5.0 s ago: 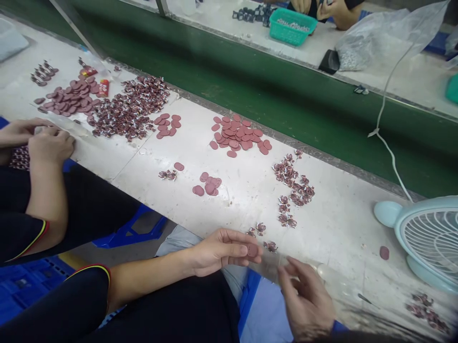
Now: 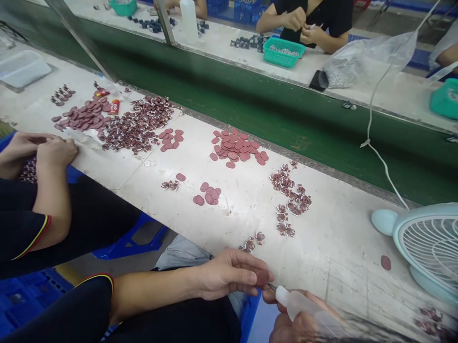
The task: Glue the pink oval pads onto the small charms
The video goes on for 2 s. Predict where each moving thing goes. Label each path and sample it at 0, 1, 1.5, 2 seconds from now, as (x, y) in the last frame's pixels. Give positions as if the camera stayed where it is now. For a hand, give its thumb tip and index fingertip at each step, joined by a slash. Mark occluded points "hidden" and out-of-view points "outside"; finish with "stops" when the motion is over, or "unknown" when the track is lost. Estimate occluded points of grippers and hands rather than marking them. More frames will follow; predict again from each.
translucent glue bottle: hidden (341, 295) (323, 273) (323, 273)
pink oval pad: (261, 277) (260, 273) (239, 246) (245, 258)
small dark red charm: (260, 237) (260, 237) (260, 237) (270, 268)
left hand: (260, 281)/(267, 270) (257, 275)/(264, 265) (236, 248)/(242, 241) (242, 264)/(249, 252)

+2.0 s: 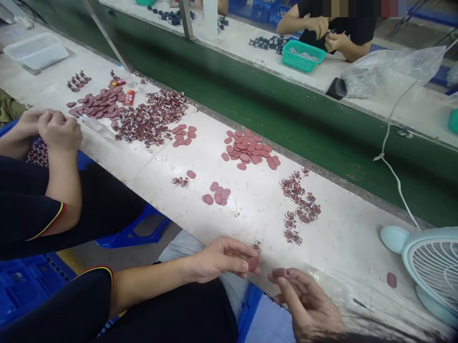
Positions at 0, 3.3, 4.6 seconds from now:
pink oval pad: hidden (247, 259) (270, 289)
left hand: (252, 269)/(256, 257) (255, 258)/(237, 248) (269, 293)/(276, 281)

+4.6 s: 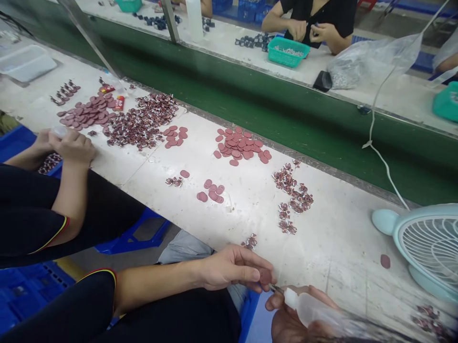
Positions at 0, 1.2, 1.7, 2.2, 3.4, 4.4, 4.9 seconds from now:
pink oval pad: (265, 276) (264, 277) (261, 270) (229, 229) (248, 269) (251, 268) (260, 293)
small dark red charm: (246, 246) (246, 246) (246, 246) (246, 246) (253, 268) (255, 264) (263, 294)
left hand: (262, 279)/(271, 270) (260, 278)/(272, 270) (257, 270)/(268, 264) (228, 229)/(234, 223) (246, 280)/(245, 267) (253, 269)/(245, 271) (206, 205)/(206, 201)

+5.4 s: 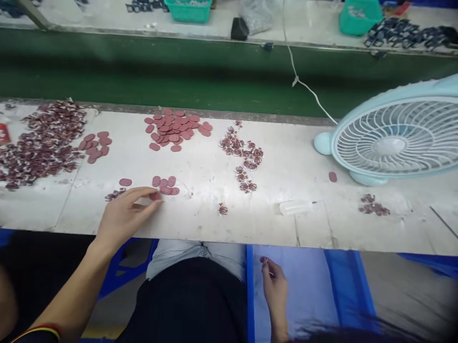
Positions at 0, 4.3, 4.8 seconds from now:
translucent glue bottle: (295, 207) hidden (280, 219)
pink oval pad: (155, 195) (208, 246) (205, 243)
left hand: (155, 200)/(156, 194) (210, 250)/(234, 239) (208, 252)/(228, 232)

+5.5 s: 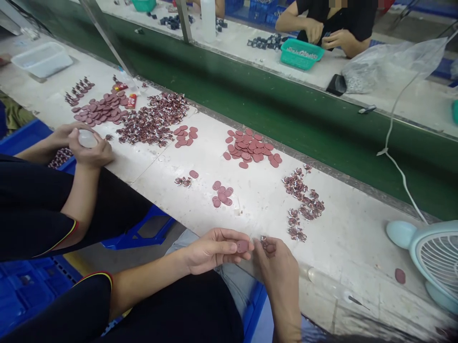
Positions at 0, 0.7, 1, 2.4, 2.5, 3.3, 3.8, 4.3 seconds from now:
pink oval pad: (241, 247) (257, 276) (258, 278) (270, 321) (270, 323) (267, 312) (264, 305) hidden
small dark red charm: (268, 245) (266, 264) (265, 278) (277, 327) (278, 329) (273, 313) (270, 304) hidden
left hand: (240, 249)/(247, 243) (255, 286)/(251, 274) (257, 289)/(249, 282) (216, 202)/(211, 198) (215, 202)/(209, 195) stops

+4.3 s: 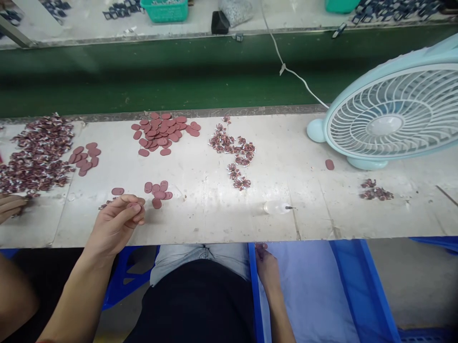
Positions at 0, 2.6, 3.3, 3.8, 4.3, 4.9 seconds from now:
translucent glue bottle: (275, 207) hidden hidden (233, 219) stops
pink oval pad: (140, 207) (212, 242) (209, 238) (191, 224) (181, 225) (183, 230)
bunch of small dark red charms: (238, 176) (238, 176) (238, 176) (237, 170) (228, 210) (214, 217)
left hand: (146, 207)/(135, 203) (199, 245)/(220, 232) (199, 240)/(216, 230) (181, 224)/(198, 218) (171, 223)/(189, 217) (173, 234)/(192, 223)

